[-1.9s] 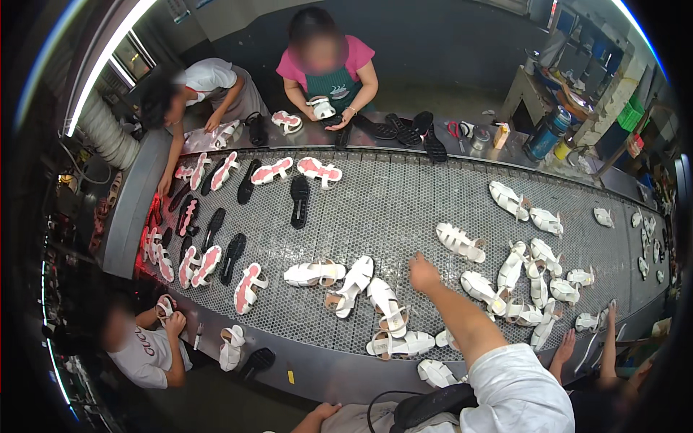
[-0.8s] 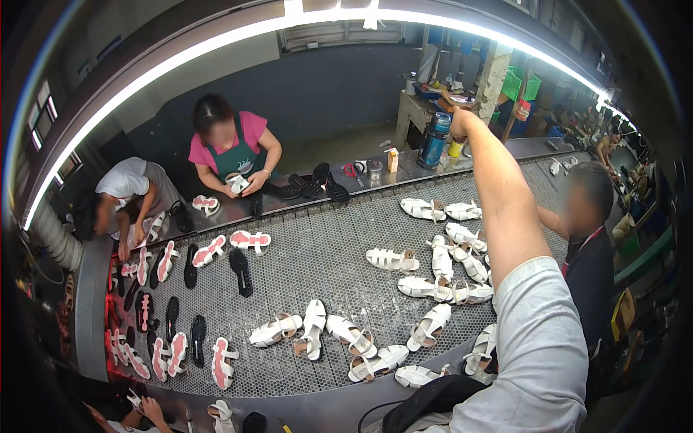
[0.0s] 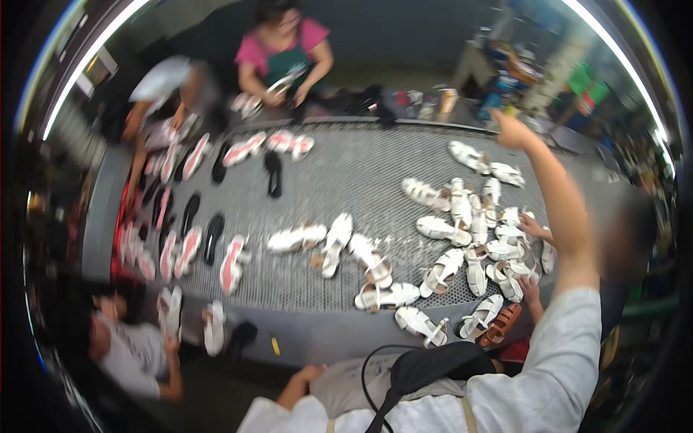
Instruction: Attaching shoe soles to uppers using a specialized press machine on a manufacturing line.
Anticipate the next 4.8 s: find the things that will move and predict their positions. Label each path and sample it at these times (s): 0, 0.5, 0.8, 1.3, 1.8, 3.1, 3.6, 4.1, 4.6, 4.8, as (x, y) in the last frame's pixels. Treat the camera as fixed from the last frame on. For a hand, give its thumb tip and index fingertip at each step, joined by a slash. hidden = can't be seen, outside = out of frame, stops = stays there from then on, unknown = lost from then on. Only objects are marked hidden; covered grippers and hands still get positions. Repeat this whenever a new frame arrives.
white sandal with pink underside: hidden hidden hidden hidden hidden (356, 188) (266, 213) (257, 230) stops
left hand: (328, 366)/(324, 373) (329, 364)/(324, 370) (320, 370)/(322, 377) (315, 370)/(318, 374) (321, 370)/(322, 374) (326, 250)/(336, 255) (267, 225)/(266, 223) (252, 244)/(249, 238) (254, 262)/(241, 255) (262, 278)/(250, 265)
right hand: (499, 138)/(490, 110) (430, 353)/(426, 336) (431, 356)/(429, 340) (431, 350)/(428, 332) (439, 344)/(436, 336) (363, 183)/(362, 188) (365, 255)/(365, 256) (406, 252)/(404, 254) (463, 130)/(478, 116) (455, 99)/(457, 91)

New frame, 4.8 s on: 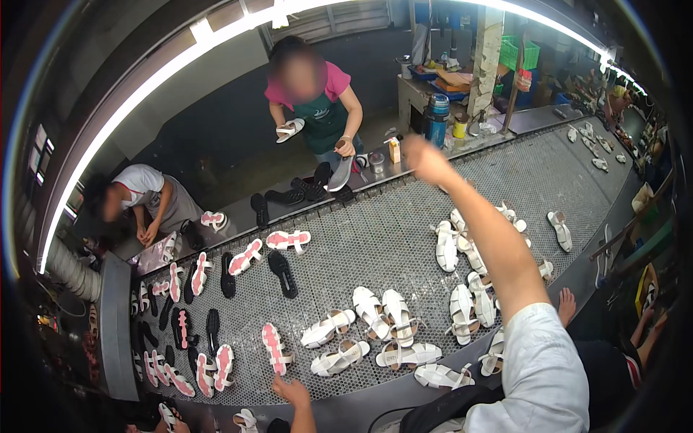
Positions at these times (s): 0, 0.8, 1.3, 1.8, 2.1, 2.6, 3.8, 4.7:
metal shoe last with blue heel: (340, 173) (356, 245) (387, 256) (484, 351) (483, 378) (444, 372) (443, 364) (416, 378)
white strappy sandal: (409, 355) (409, 355) (409, 355) (409, 355) (409, 355) (409, 355) (410, 340) (351, 334)
left hand: (292, 382)/(277, 374) (332, 386)/(332, 385) (324, 393)/(325, 391) (325, 406)/(327, 405) (329, 414)/(331, 414) (358, 374)/(355, 370) (389, 355)/(383, 344) (361, 359)/(361, 348)
right hand: (408, 163)/(407, 152) (374, 236)/(373, 225) (415, 260)/(417, 258) (491, 338)/(497, 338) (488, 360)/(493, 358) (471, 369)/(473, 367) (455, 378)/(463, 370) (433, 387)/(440, 389)

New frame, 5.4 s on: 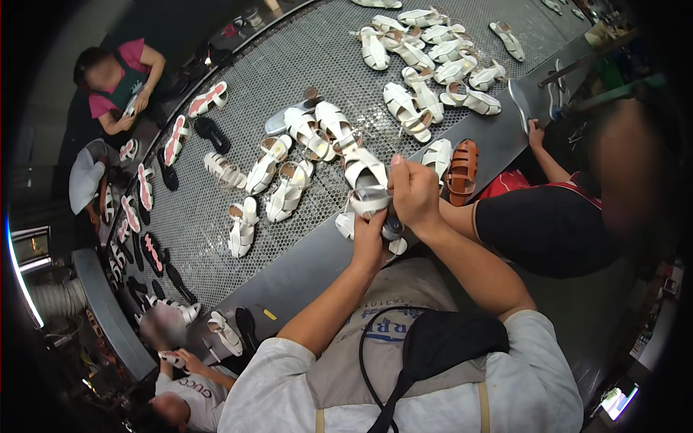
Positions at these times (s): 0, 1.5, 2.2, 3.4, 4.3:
metal shoe last with blue heel: (388, 216) (450, 193) (491, 137) (483, 151) (483, 151)
metal shoe last with round peg: (287, 117) (287, 117) (321, 102) (460, 145) (432, 163)
white strappy sandal: (367, 181) (440, 167) (495, 121) (493, 136) (493, 136)
white strappy sandal: (372, 48) (372, 48) (372, 48) (378, 42) (321, 147)
left hand: (383, 207)/(384, 196) (364, 110)/(353, 101) (329, 72)/(331, 76) (387, 51)/(356, 44) (313, 123)/(289, 104)
right hand: (393, 167)/(399, 183) (454, 204)/(458, 193) (487, 132)/(494, 150) (472, 144)/(477, 143) (478, 187)/(481, 177)

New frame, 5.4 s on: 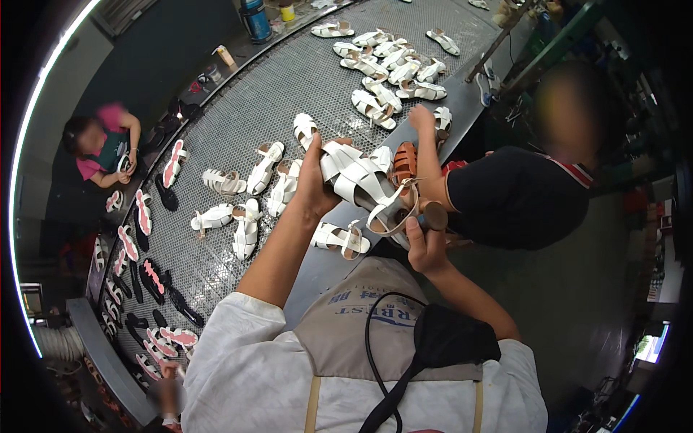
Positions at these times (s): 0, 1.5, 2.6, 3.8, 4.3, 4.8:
metal shoe last with round peg: (398, 220) (467, 225) (410, 198) (413, 199) (416, 182) (414, 175)
white strappy sandal: (363, 184) (406, 213) (384, 191) (364, 183) (371, 177) (363, 172)
round wooden stool: hidden hidden (458, 209) (455, 291) (471, 287) (474, 299)
left hand: (314, 133)/(348, 140) (429, 160)/(426, 150) (376, 212)/(374, 188) (407, 215)/(407, 184) (411, 202)/(413, 176) (411, 191)/(406, 168)
right hand: (403, 224)/(407, 214) (455, 245)/(459, 217) (406, 214)/(419, 210) (460, 312)/(458, 311) (467, 312)/(468, 314) (479, 296)/(472, 295)

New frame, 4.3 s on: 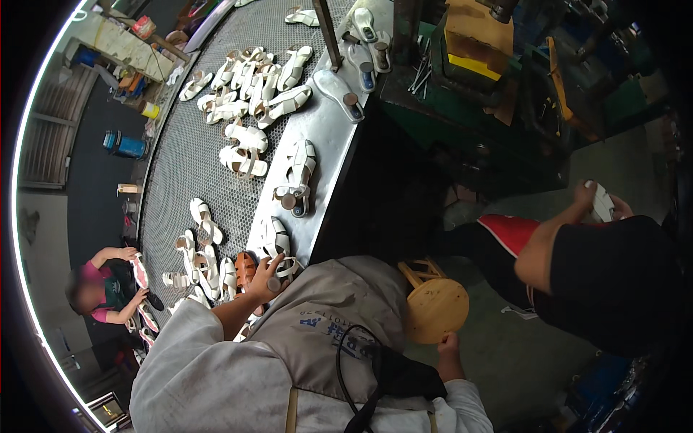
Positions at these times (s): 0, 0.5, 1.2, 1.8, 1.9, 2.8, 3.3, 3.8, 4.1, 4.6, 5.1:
metal shoe last with blue heel: (299, 196) (299, 196) (277, 184) (164, 89) (170, 105) (285, 145) (289, 134) stops
metal shoe last with round peg: (278, 266) (268, 264) (154, 189) (128, 185) (142, 190) (217, 203) (286, 92) (332, 97) (295, 89) (291, 48) (231, 103)
white strappy sandal: (299, 173) (299, 173) (268, 156) (187, 142) (187, 142) (187, 142) (187, 142) hidden hidden hidden hidden
white strappy sandal: (276, 244) (268, 241) (180, 184) (157, 164) (186, 179) (164, 124) stops
round wooden stool: (436, 311) (431, 333) hidden hidden hidden hidden hidden hidden hidden hidden hidden
white strappy sandal: (303, 17) (303, 17) (303, 17) (303, 17) (303, 17) (303, 17) (303, 17) (297, 19) (238, 93) hidden hidden
white strappy sandal: (195, 86) (195, 86) (195, 86) (195, 86) (195, 86) (195, 86) (195, 86) (195, 86) (195, 86) (206, 74) (196, 152)
white strappy sandal: hidden hidden (234, 66) (234, 66) (234, 66) (234, 66) (234, 66) (234, 66) (234, 66) (225, 69) (198, 153)
white strappy sandal: hidden hidden (254, 65) (254, 65) (254, 65) (254, 65) (254, 65) (254, 65) (206, 129) hidden hidden
white strappy sandal: hidden hidden (280, 88) (280, 88) (280, 88) (280, 88) (280, 88) (280, 88) (217, 152) hidden hidden
left hand: (287, 283)/(281, 255) (278, 276)/(266, 254) (153, 180)/(145, 175) (124, 183)/(124, 178) (134, 186)/(137, 187) (205, 220)/(212, 226) (294, 96)/(302, 86) (305, 28)/(301, 19) (242, 107)/(236, 98) (219, 64)/(211, 61) (170, 133)/(172, 144)
right hand: (442, 333)/(443, 336) (445, 321)/(440, 318) (262, 164)/(256, 157) (143, 68)/(137, 66) (150, 80)/(143, 81) (291, 166)/(289, 164) (315, 113)/(313, 98) (345, 93)/(347, 90) (308, 85)/(308, 84) (293, 54)/(295, 49) (247, 92)/(245, 89)

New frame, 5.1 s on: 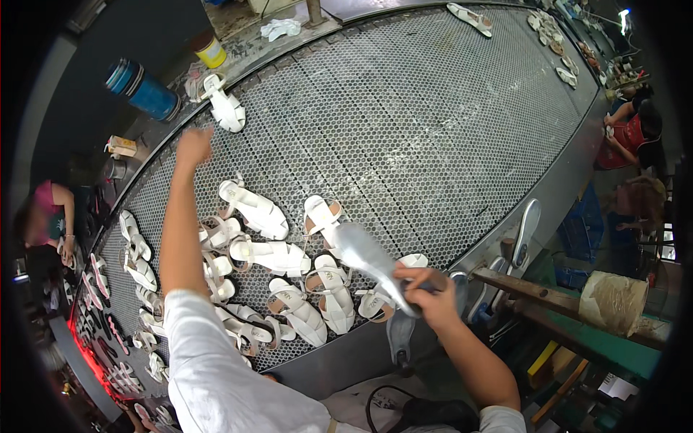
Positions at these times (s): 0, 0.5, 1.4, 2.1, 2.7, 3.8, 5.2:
metal shoe last with round peg: (374, 263) (379, 293) outside outside (548, 386) (556, 391) (557, 390)
white strappy sandal: (223, 105) (244, 131) (427, 379) (502, 419) (563, 376) (571, 379) (564, 378)
white strappy sandal: (392, 285) (392, 285) (392, 285) (392, 285) (392, 285) (392, 285) (370, 279)
left hand: (220, 136)/(213, 149) (232, 145)/(212, 131) (465, 369)/(475, 357) (528, 393)/(526, 388) (507, 423)/(506, 410) (439, 355)/(441, 349) (353, 290)/(330, 264)
right hand: (413, 292)/(415, 289) (403, 332)/(408, 332) outside outside (539, 387)/(538, 393) (543, 393)/(550, 400) (557, 389)/(558, 392)

